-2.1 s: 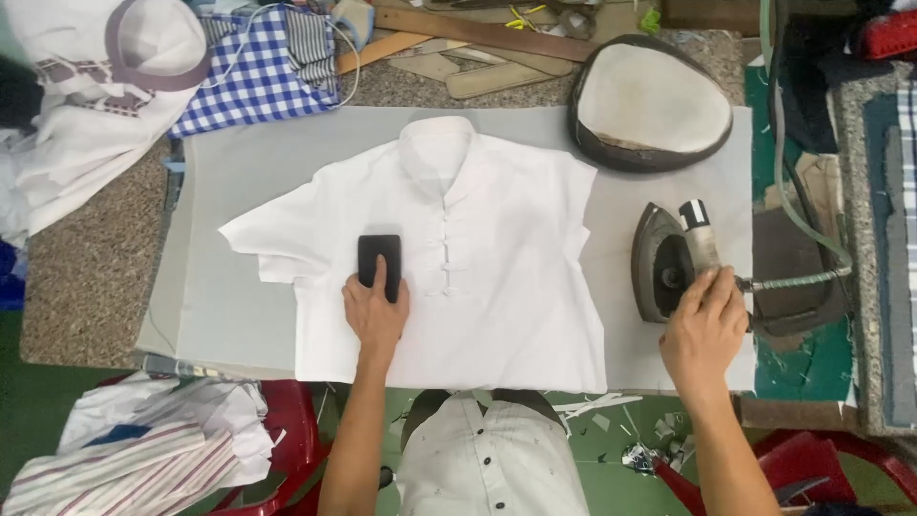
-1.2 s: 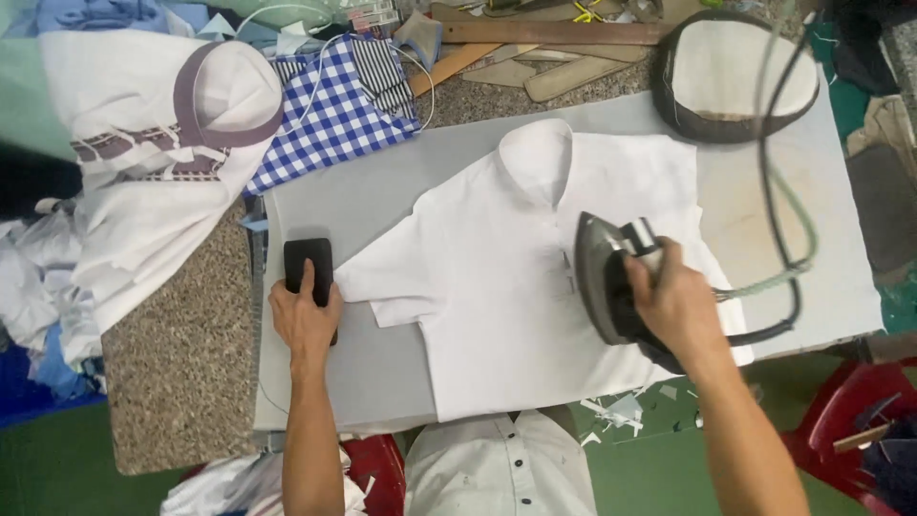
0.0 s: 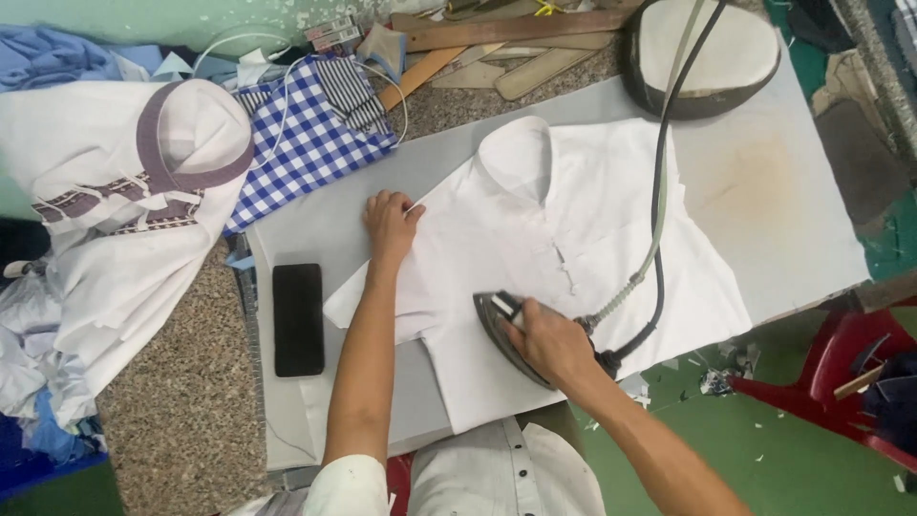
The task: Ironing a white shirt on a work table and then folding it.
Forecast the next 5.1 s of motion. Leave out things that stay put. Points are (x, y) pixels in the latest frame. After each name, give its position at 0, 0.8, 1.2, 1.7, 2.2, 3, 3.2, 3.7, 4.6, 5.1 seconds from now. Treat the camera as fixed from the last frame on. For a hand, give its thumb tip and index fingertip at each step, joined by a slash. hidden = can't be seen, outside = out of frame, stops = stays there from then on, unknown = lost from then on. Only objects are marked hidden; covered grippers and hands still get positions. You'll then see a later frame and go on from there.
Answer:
white short-sleeved shirt: (552, 272) (552, 272) (555, 271) (578, 295) (618, 283) (535, 185) (633, 222) (552, 261) (555, 179) (521, 187)
steam iron: (519, 337) (794, 185) (784, 173) (812, 163) stops
left hand: (422, 205)/(409, 208) (462, 429)/(440, 434) (489, 440)/(481, 433) (515, 459)/(514, 440) (613, 313)/(602, 303) (451, 339)/(437, 322) (367, 420)/(365, 419) (200, 329)/(191, 336) (368, 368)/(384, 363) (397, 398)/(394, 373)
right hand: (505, 324)/(526, 319) (804, 130)/(838, 143) (813, 163)/(846, 128) (803, 179)/(849, 139) (612, 407)/(635, 427) outside/(829, 299) outside outside (807, 233)/(776, 238) (702, 286)/(701, 283)

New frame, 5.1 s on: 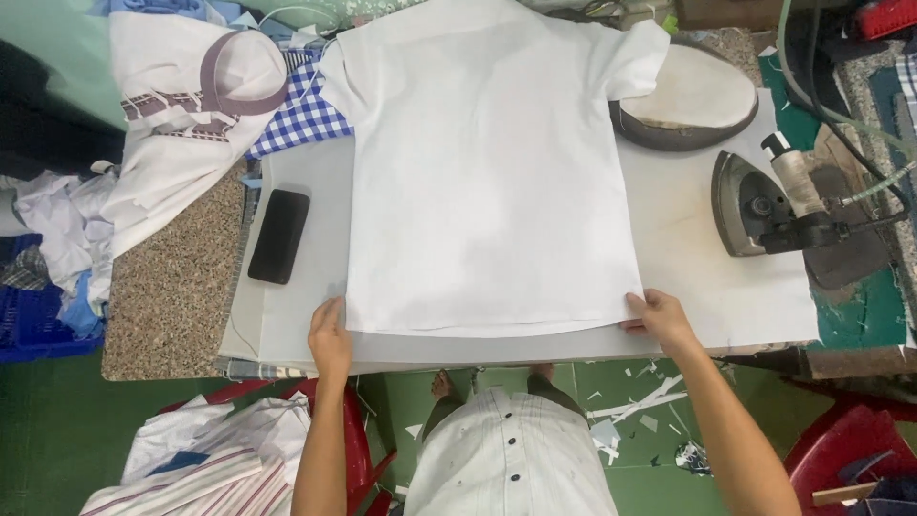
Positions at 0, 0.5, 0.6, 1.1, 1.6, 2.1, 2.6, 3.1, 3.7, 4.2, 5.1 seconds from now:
steam iron: (764, 205) (764, 205) (764, 205) (764, 205) (764, 205) (764, 205) (764, 205) (768, 207) (561, 291) (384, 321) (394, 334)
black rectangular pressing block: (278, 236) (278, 236) (278, 236) (278, 236) (278, 236) (278, 236) (278, 236) (278, 236) (278, 236) (278, 236) (271, 389)
left hand: (334, 321)/(339, 300) (364, 318)/(356, 326) (363, 320)/(357, 329) (509, 299)/(503, 270) (450, 240)/(437, 215) (426, 188)/(408, 166) (480, 245)/(461, 219) (637, 335)/(624, 301) (487, 296)/(466, 273) (287, 292)/(258, 284) (270, 388)/(260, 386)
right hand: (626, 292)/(633, 295) (628, 306)/(646, 305) (630, 308)/(648, 307) (535, 281)/(531, 258) (507, 234)/(507, 212) (562, 173)/(578, 155) (727, 249)/(753, 228) (782, 181)/(792, 182) (542, 290)/(559, 270) (361, 335)/(381, 309) (370, 345)/(387, 318)

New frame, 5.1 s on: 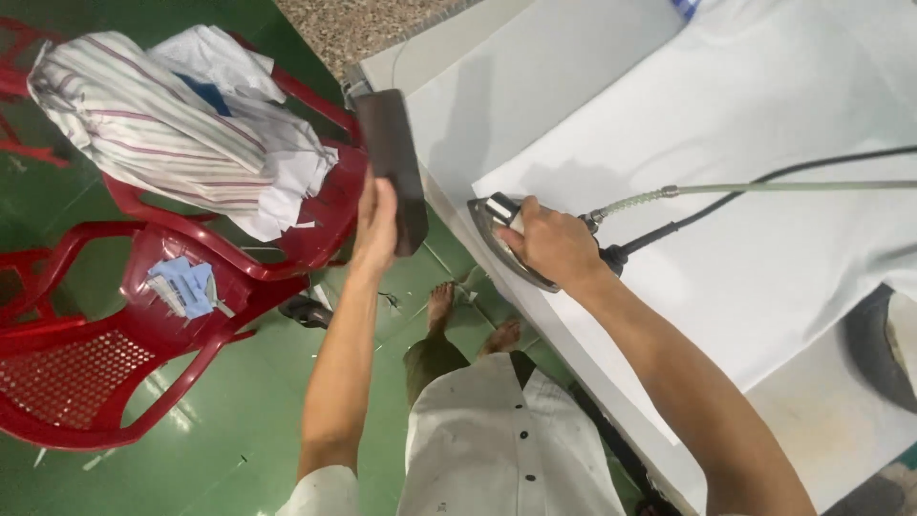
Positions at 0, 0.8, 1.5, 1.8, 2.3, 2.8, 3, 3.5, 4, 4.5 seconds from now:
steam iron: (519, 244) (637, 355) (665, 148) (730, 244) (719, 302) (646, 324) (668, 363) (748, 469) (829, 471) (818, 466)
black rectangular pressing block: (391, 169) (540, 217) (581, 179) (687, 139) (725, 130) (712, 140) (712, 141) (689, 333) (625, 233) (489, 100)
left hand: (398, 171)/(378, 149) (537, 245)/(547, 212) (574, 206)/(590, 175) (671, 168)/(692, 137) (717, 151)/(730, 127) (704, 166)/(721, 133) (699, 171)/(722, 131) (665, 349)/(701, 332) (618, 262)/(638, 233) (492, 128)/(498, 85)
right hand: (501, 234)/(535, 228) (624, 358)/(640, 341) (694, 101)/(702, 127) (786, 211)/(779, 239) (768, 282)/(760, 305) (668, 293)/(672, 318) (716, 352)/(704, 375) (826, 476)/(809, 494) (846, 506)/outside (700, 431)/(721, 443)

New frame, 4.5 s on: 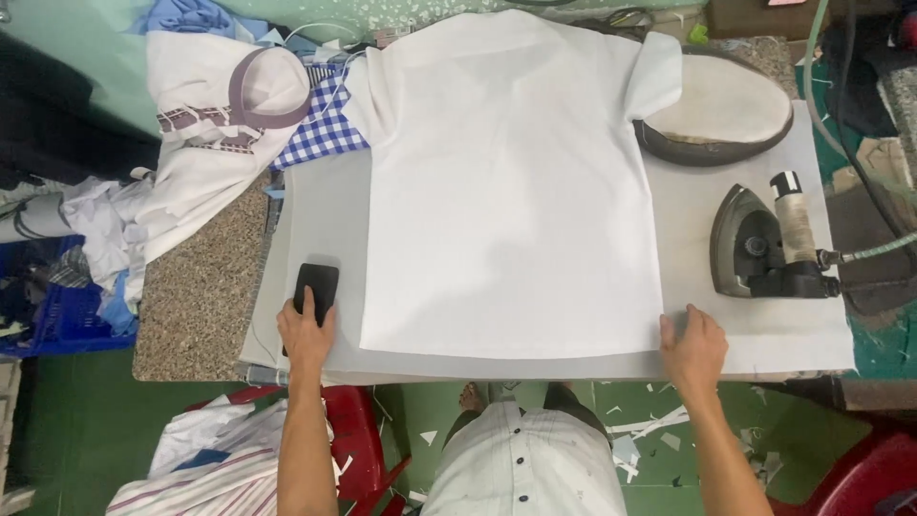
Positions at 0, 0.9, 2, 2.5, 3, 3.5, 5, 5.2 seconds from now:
white short-sleeved shirt: (509, 186) (514, 225) (507, 249) stops
steam iron: (764, 247) (764, 247) (764, 247) (764, 247) (764, 247) (753, 244) (460, 256) (482, 238)
left hand: (331, 308)/(307, 288) (367, 365)/(366, 377) (510, 280)/(508, 253) (480, 251)/(469, 225) (532, 293)/(512, 258) (545, 310)/(527, 275) (389, 262)/(393, 195) (390, 264)/(396, 199)
right hand: (664, 315)/(689, 306) (674, 366)/(686, 376) (525, 265)/(523, 243) (529, 255)/(529, 231) (736, 280)/(805, 239) (767, 204)/(776, 208) (440, 239)/(465, 227) (466, 221)/(492, 211)

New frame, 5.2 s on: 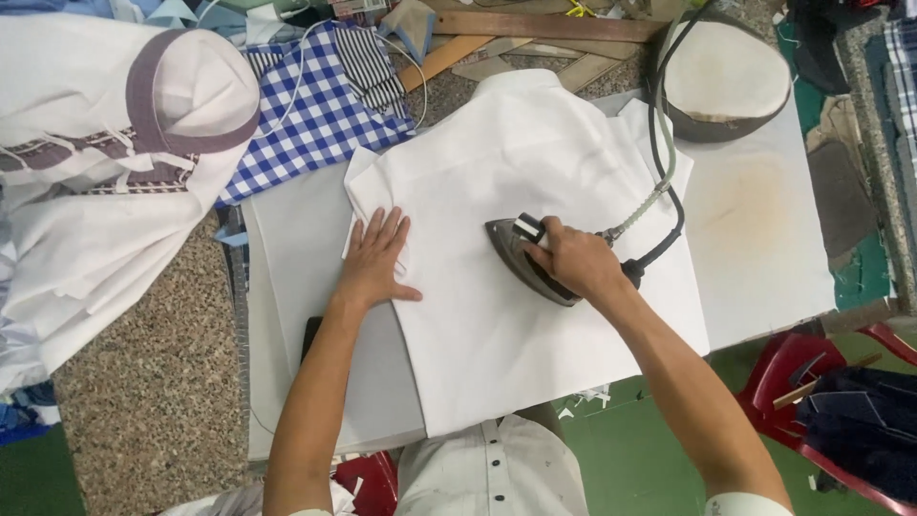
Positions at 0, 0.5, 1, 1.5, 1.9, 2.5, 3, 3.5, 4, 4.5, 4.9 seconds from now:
white short-sleeved shirt: (527, 251) (527, 251) (527, 251) (527, 251) (533, 251) (545, 257) (538, 256) (548, 272) (562, 268) (540, 265) (536, 271)
steam iron: (534, 261) (655, 302) (765, 244) stops
left hand: (422, 304)/(408, 222) (460, 297)/(421, 247) (538, 327)/(504, 299) (504, 363)/(490, 358) (498, 357)/(490, 364) (504, 374)/(499, 383) (448, 379)/(419, 385) (443, 418)/(424, 413) (519, 403)/(495, 389) (623, 293)/(630, 274) (632, 229)/(645, 234)
right hand: (529, 251)/(548, 232) (665, 301)/(665, 273) (794, 212)/(808, 202) (654, 333)/(656, 324) (621, 335)/(621, 333) (594, 360)/(591, 345) (685, 313)/(701, 310) (717, 362)/(725, 337) (696, 343)/(706, 325) (671, 320)/(678, 316) (697, 381)/(692, 372)

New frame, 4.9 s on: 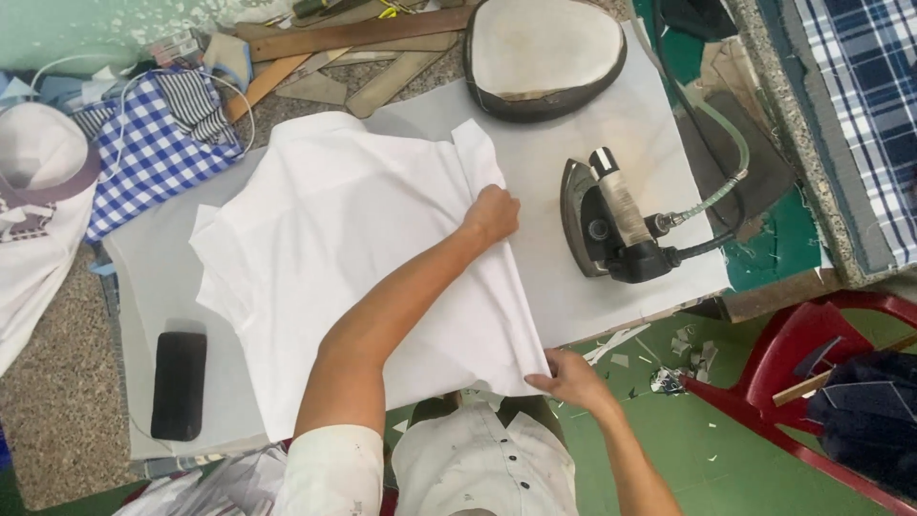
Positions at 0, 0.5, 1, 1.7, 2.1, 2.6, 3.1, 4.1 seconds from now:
white short-sleeved shirt: (372, 272) (391, 264) (393, 263) (280, 149) (317, 215) (356, 252) (374, 260) (366, 256)
left hand: (494, 219)/(509, 222) (498, 186)/(512, 194) (290, 420)/(253, 461) outside outside (253, 414)/(253, 409) (291, 439)/(291, 434) (348, 399)/(325, 376)
right hand: (534, 376)/(541, 367) (568, 363)/(573, 359) (547, 421)/(545, 391) (516, 12)/outside (549, 159)/(541, 92) (549, 332)/(557, 311) (555, 373)/(562, 361) (479, 370)/(465, 342)

